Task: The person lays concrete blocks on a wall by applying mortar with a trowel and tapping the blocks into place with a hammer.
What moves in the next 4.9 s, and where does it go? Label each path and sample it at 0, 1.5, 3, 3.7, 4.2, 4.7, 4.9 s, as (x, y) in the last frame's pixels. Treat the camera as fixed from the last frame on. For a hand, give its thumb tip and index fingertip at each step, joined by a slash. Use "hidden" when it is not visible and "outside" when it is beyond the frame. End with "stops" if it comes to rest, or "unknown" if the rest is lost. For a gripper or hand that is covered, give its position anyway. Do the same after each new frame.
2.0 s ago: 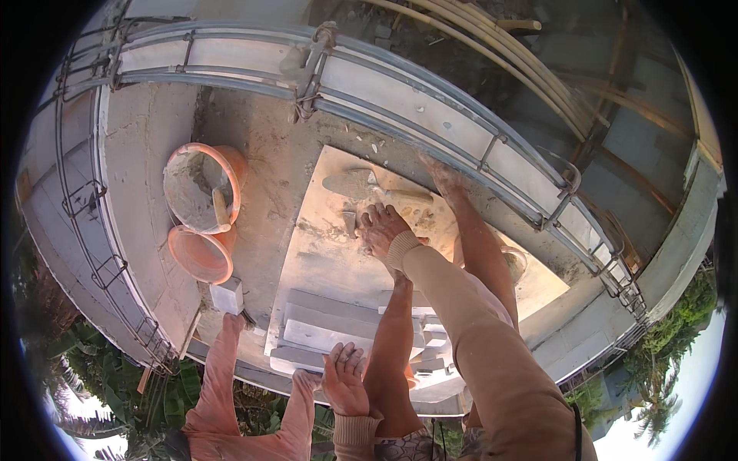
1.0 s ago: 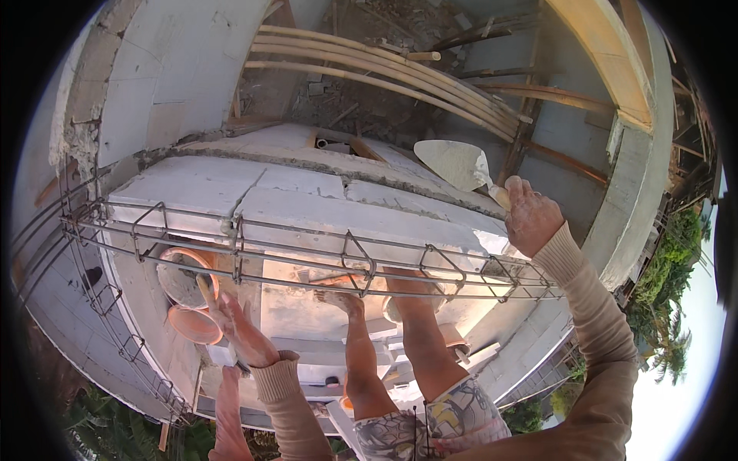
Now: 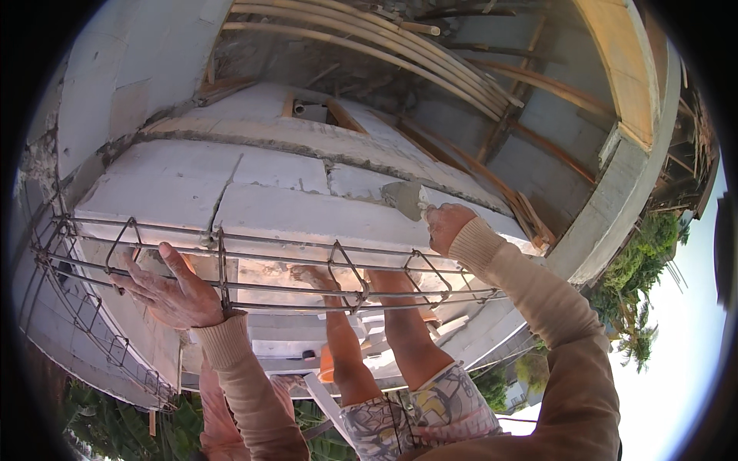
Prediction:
pointed steel trowel with pale wooden handle: (413, 204) (365, 205) (316, 185) (267, 185) (279, 215) (396, 315) (338, 313)
left hand: (164, 245)/(126, 251) (163, 257)/(122, 253) (161, 248)/(122, 256) (168, 244)/(126, 253) (164, 244)/(126, 254) (149, 280)/(122, 258) (156, 351)/(136, 331)
right hand: (436, 232)/(436, 227) (408, 242)/(394, 220) (360, 216)/(353, 202) (299, 215)/(295, 201) (322, 237)/(300, 216) (420, 379)/(408, 363) (378, 356)/(365, 330)

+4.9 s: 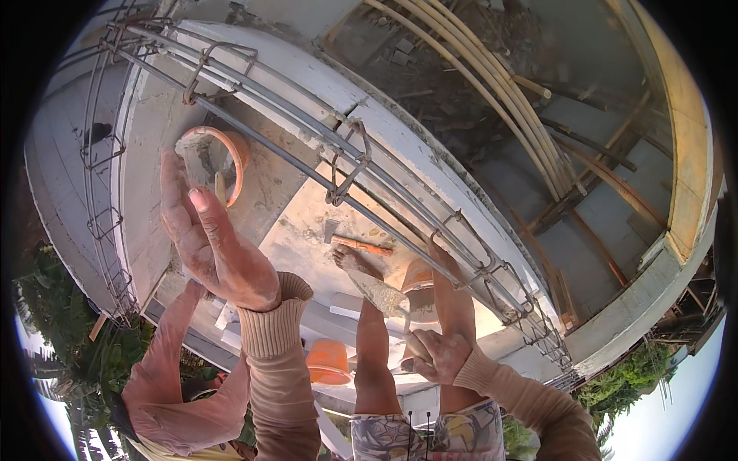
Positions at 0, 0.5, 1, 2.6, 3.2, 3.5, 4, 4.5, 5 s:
pointed steel trowel with pale wooden handle: (390, 302) (350, 220) (356, 214) stops
hatchet-style hammer with orange handle: (355, 242) (355, 242) (355, 242) (355, 239) (338, 259) (311, 340) (353, 400) outside outside
left hand: (190, 191)/(171, 162) (337, 297)/(347, 274) (432, 236)/(438, 221) (343, 235)/(336, 232) (411, 308)/(405, 294) (465, 359)/(464, 337) (326, 392)/(336, 385) (258, 416)/(277, 402) (314, 439)/(338, 436)
right hand: (417, 363)/(417, 329) (377, 265)/(372, 244) (453, 272)/(477, 243) (365, 252)/(365, 240) (352, 264)/(350, 246) (345, 355)/(348, 324) outside/(531, 455) outside/(478, 446) outside

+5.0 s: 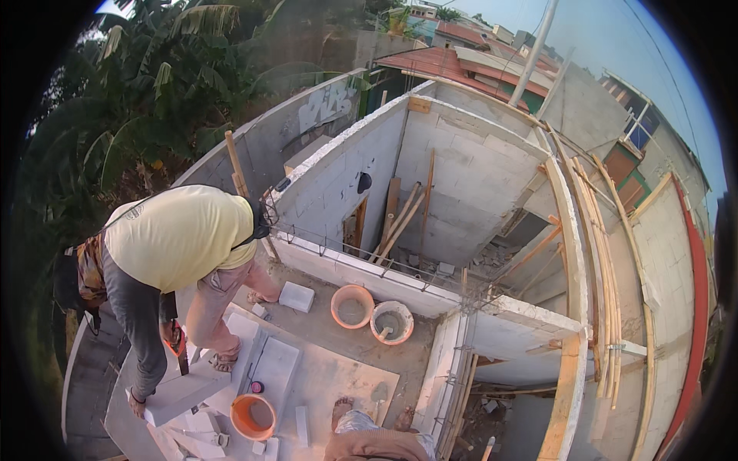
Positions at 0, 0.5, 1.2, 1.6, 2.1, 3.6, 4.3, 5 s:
hatchet-style hammer with orange handle: (488, 451) (482, 426) (472, 423) (451, 419) (461, 452) (442, 415) stops
left hand: (298, 421)/(304, 437) outside outside (309, 459)/(302, 440) (412, 409)/(404, 405) (447, 409)/(444, 420) stops
right hand: (434, 434)/(455, 420) (460, 433)/(479, 410) (459, 432)/(460, 440) (441, 424)/(442, 431) (450, 456)/outside (440, 420)/(441, 418) (444, 418)/(439, 421) (446, 416)/(444, 417)

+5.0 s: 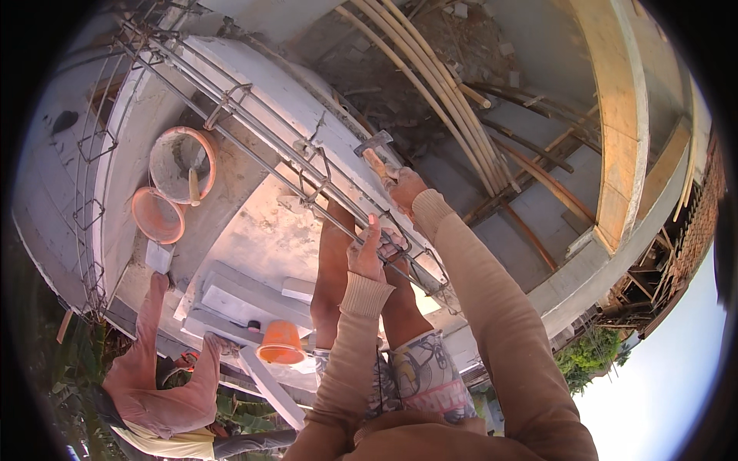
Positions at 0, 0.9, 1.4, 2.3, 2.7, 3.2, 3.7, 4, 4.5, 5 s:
hatchet-style hammer with orange handle: (382, 169) (396, 157) (409, 149) hidden hidden hidden hidden (422, 158) (434, 173) (422, 165)
left hand: (369, 216)/(388, 234) (393, 215)/(404, 232) (398, 206)/(413, 233) (409, 203)/(414, 213) (408, 202)/(412, 214) (407, 203)/(413, 215) (408, 197)/(408, 209) (414, 190)/(412, 198) (347, 202)/(353, 198) (359, 178)/(357, 176)
right hand: (385, 177)/(388, 169) (399, 167)/(396, 161) (415, 162)/(411, 161) unknown

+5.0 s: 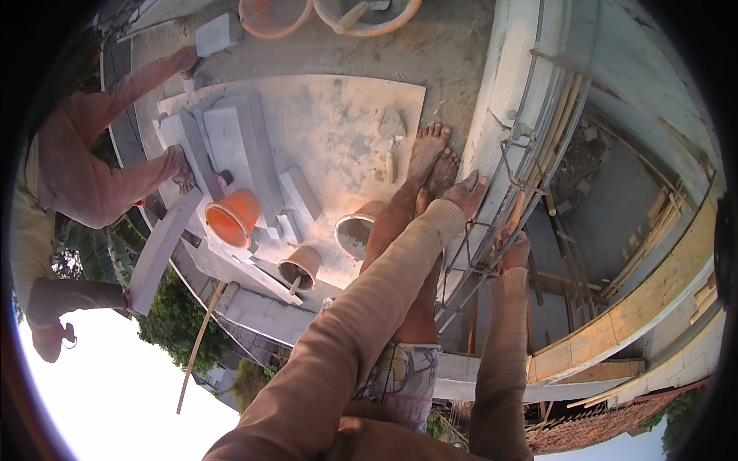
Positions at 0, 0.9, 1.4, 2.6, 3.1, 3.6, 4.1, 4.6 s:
hatchet-style hammer with orange handle: (515, 216) (496, 205) (511, 210) (480, 333) (490, 263) (470, 263) (459, 272) (469, 260)
left hand: (487, 180)/(473, 170) (465, 161)/(466, 157) (446, 133)/(454, 138) (527, 190)/(543, 168) (434, 54)/(445, 59) (423, 72)/(434, 66) (419, 66)/(430, 63) (415, 64)/(432, 62)
right hand: (505, 227)/(504, 228) (486, 219)/(486, 211) (496, 227)/(497, 219) (472, 332)/(464, 332) (471, 269)/(472, 280) (451, 271)/(440, 269) (443, 273)/(434, 276) (447, 261)/(439, 264)

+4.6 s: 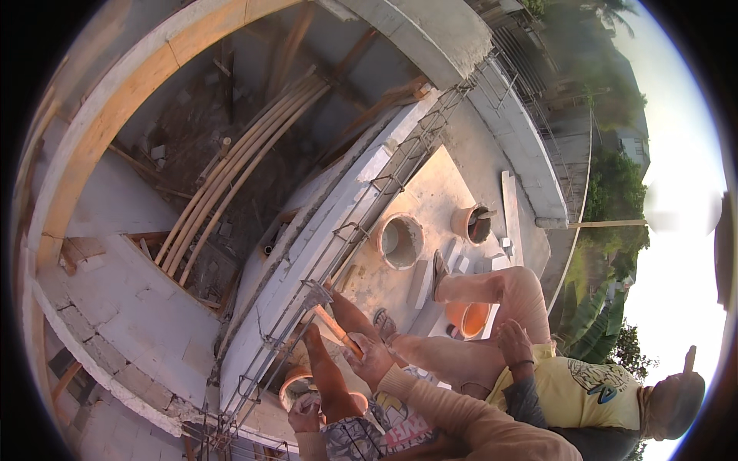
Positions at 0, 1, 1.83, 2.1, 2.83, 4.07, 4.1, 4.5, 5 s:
hatchet-style hammer with orange handle: (331, 323) (312, 334) (300, 286) (271, 251) (285, 275) (283, 277) (282, 277) (285, 275) (288, 275)
left hand: (318, 401)/(310, 394) (312, 396)/(303, 394) (307, 355)/(316, 347) (298, 328)/(299, 307) (312, 312)/(305, 296) (313, 317)/(303, 297) (313, 317)/(302, 298) (309, 322)/(302, 307) (310, 324)/(304, 306)
right hand: (345, 350)/(350, 336) (324, 356)/(326, 345) (317, 305)/(317, 292) (288, 261)/(288, 252) (295, 268)/(295, 262) (293, 271)/(293, 265) (292, 271)/(293, 266) (295, 267)/(298, 263) (297, 267)/(295, 262)

